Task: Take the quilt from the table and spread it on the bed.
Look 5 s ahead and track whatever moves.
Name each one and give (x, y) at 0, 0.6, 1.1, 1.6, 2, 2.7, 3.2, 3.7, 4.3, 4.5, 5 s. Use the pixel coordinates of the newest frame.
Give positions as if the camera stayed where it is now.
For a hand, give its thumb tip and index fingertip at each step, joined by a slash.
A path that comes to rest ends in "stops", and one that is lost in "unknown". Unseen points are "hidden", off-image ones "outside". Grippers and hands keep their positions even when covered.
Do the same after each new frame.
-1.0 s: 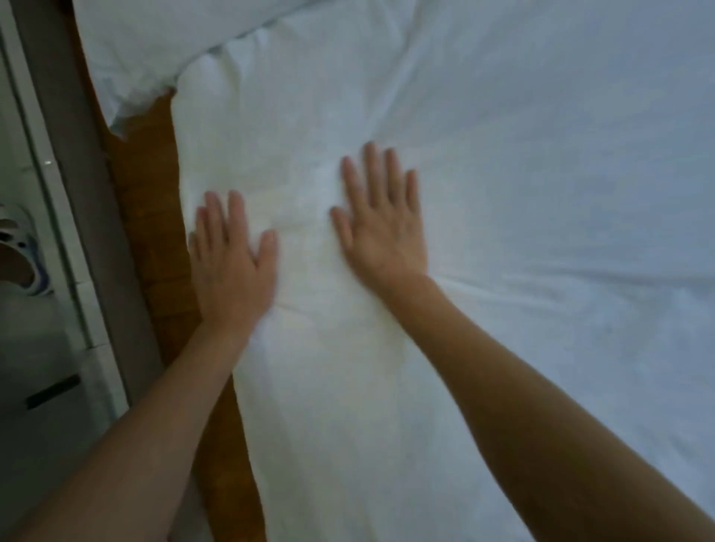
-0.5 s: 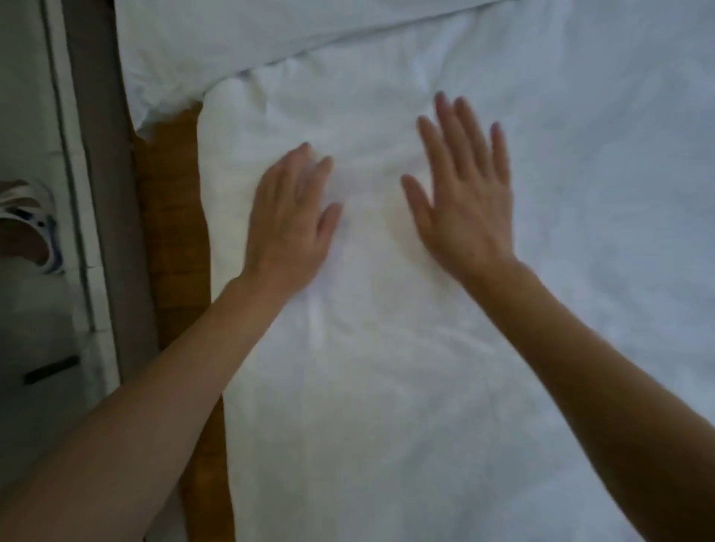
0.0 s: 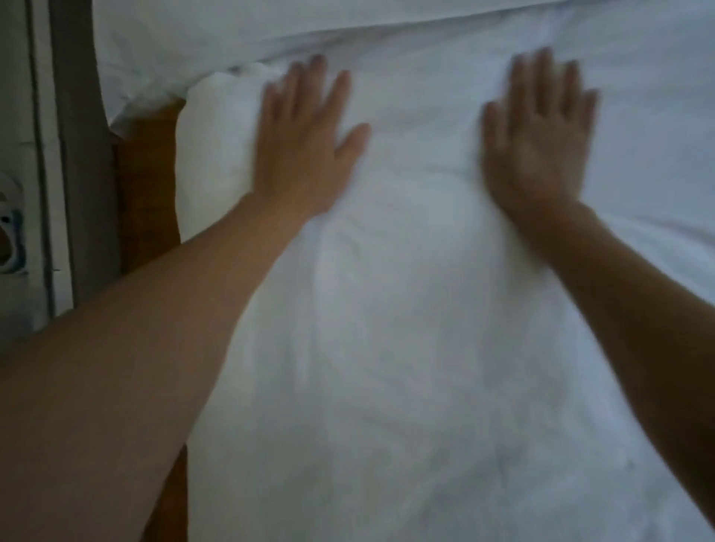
white quilt: (458, 291) (527, 336) (574, 439) (564, 468) outside outside outside outside outside outside outside
left hand: (358, 130)/(339, 78) (163, 276)/(172, 286) (469, 529)/(464, 466) outside outside outside outside outside outside outside outside
right hand: (492, 104)/(527, 52) (324, 268)/(327, 237) (659, 469)/(684, 408) outside outside outside outside outside outside outside outside

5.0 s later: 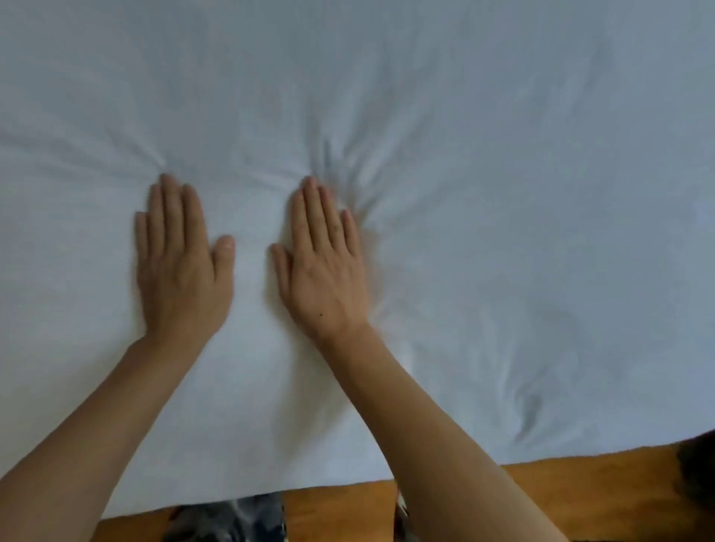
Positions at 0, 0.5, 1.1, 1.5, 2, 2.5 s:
white quilt: (346, 224) (460, 222) (390, 91) (377, 39) outside outside
left hand: (222, 234)/(179, 187) (685, 366)/(676, 308) (229, 124)/(159, 85) (296, 46)/(237, 30) outside outside
right hand: (281, 240)/(307, 191) outside (427, 122)/(445, 62) outside outside outside

